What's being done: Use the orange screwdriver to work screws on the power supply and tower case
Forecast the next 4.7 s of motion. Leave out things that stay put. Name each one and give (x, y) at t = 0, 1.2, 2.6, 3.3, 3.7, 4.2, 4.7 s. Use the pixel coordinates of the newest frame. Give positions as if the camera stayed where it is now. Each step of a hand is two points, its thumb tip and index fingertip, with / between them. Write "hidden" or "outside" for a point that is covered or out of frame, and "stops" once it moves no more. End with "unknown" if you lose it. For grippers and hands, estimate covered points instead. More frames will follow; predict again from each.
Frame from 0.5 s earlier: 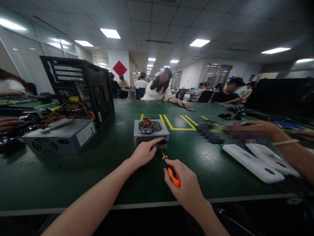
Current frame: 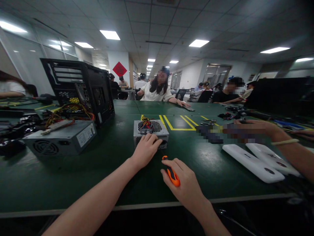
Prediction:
left hand: (158, 146)/(163, 141) (155, 151)/(158, 149) (162, 148)/(164, 147) (163, 149)/(164, 150) (162, 148)/(162, 150) (157, 150)/(159, 150) (160, 143)/(162, 150)

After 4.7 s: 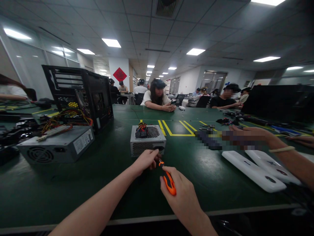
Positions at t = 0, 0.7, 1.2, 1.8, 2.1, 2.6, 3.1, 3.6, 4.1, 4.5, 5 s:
orange and black screwdriver: (167, 178) (164, 181) (161, 172) (166, 174) (168, 175) (168, 178) (168, 176) (163, 179) (162, 168) (165, 175) (166, 179)
left hand: (159, 150)/(161, 157) (155, 151)/(158, 147) (156, 151)/(157, 148) (152, 152)/(155, 145) (155, 154)/(158, 156) (156, 153)/(159, 155) (154, 151)/(158, 146) stops
right hand: (165, 178)/(163, 171) (163, 181)/(157, 174) (161, 188)/(160, 187) (164, 174)/(162, 171) (164, 175)/(163, 170) (167, 178)/(162, 173) (164, 176)/(162, 171) (161, 177)/(158, 175) (161, 179)/(161, 179) (162, 174)/(161, 170) (163, 180)/(161, 175)

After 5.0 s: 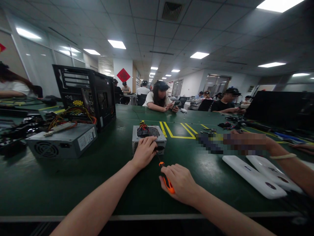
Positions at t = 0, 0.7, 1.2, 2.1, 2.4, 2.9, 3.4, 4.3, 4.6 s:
left hand: (156, 150)/(158, 147) (159, 160)/(163, 155) (158, 159)/(162, 153) stops

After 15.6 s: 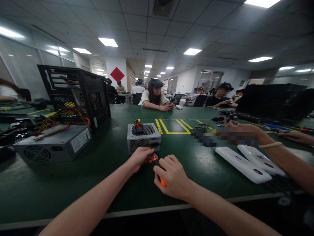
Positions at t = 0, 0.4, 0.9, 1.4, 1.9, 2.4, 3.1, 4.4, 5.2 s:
left hand: (155, 150)/(157, 152) (154, 153)/(157, 148) (154, 153)/(158, 149) (152, 154)/(157, 149) (151, 154)/(154, 150) (153, 154)/(155, 149) (152, 154)/(154, 149) stops

